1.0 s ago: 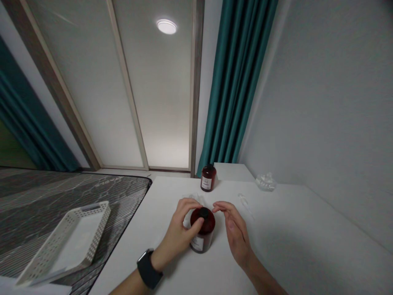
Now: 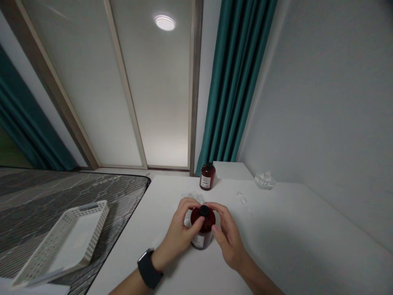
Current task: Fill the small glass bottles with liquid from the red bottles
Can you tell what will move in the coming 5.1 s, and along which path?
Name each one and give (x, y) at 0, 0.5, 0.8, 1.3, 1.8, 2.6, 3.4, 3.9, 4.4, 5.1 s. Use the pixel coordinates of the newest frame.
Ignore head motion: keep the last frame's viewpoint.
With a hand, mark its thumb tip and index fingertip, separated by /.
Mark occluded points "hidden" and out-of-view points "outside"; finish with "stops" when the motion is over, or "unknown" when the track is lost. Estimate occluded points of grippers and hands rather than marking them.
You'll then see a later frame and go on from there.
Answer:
black bottle cap: (204, 210) (204, 210) (205, 210) (205, 210) (204, 210) (204, 210) (219, 201) (232, 201) stops
left hand: (201, 216)/(202, 210) (201, 216)/(202, 210) (201, 216)/(202, 210) (200, 216)/(200, 211) (200, 216)/(199, 215) (199, 216)/(200, 216) (199, 216)/(199, 216) (198, 215)/(199, 216) (198, 215)/(199, 216) (194, 208)/(198, 210)
right hand: (214, 224)/(209, 207) (216, 222)/(210, 208) (214, 223)/(207, 210) (210, 216)/(204, 205) (206, 214)/(205, 204) (205, 216)/(206, 208) (219, 204)/(221, 200) (233, 202)/(230, 195) (233, 201)/(230, 195) (204, 223)/(209, 201)

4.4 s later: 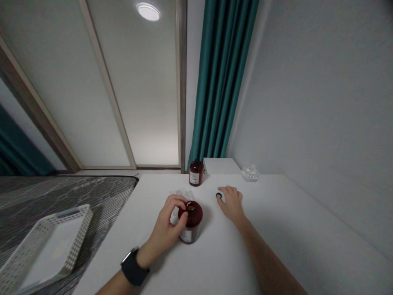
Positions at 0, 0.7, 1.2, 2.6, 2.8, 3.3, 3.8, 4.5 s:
red bottle with white label: (190, 222) (189, 222) (198, 213) (206, 203) (206, 204) (204, 207) (207, 207) (206, 210)
small clear glass bottle: (184, 195) (184, 195) (184, 195) (183, 203) (185, 205) (182, 205) (181, 207) (185, 212)
left hand: (184, 211)/(185, 212) (180, 205)/(184, 206) (189, 215)/(190, 220) (184, 210)/(178, 189) (188, 215)/(182, 191) (189, 211)/(180, 191) (186, 215)/(178, 191) (190, 222)/(184, 193)
right hand: (220, 195)/(217, 190) (191, 218)/(195, 196) (210, 195)/(208, 191) (203, 208)/(211, 183) (199, 211)/(210, 183) (197, 212)/(206, 190) (201, 215)/(206, 190) (199, 221)/(203, 193)

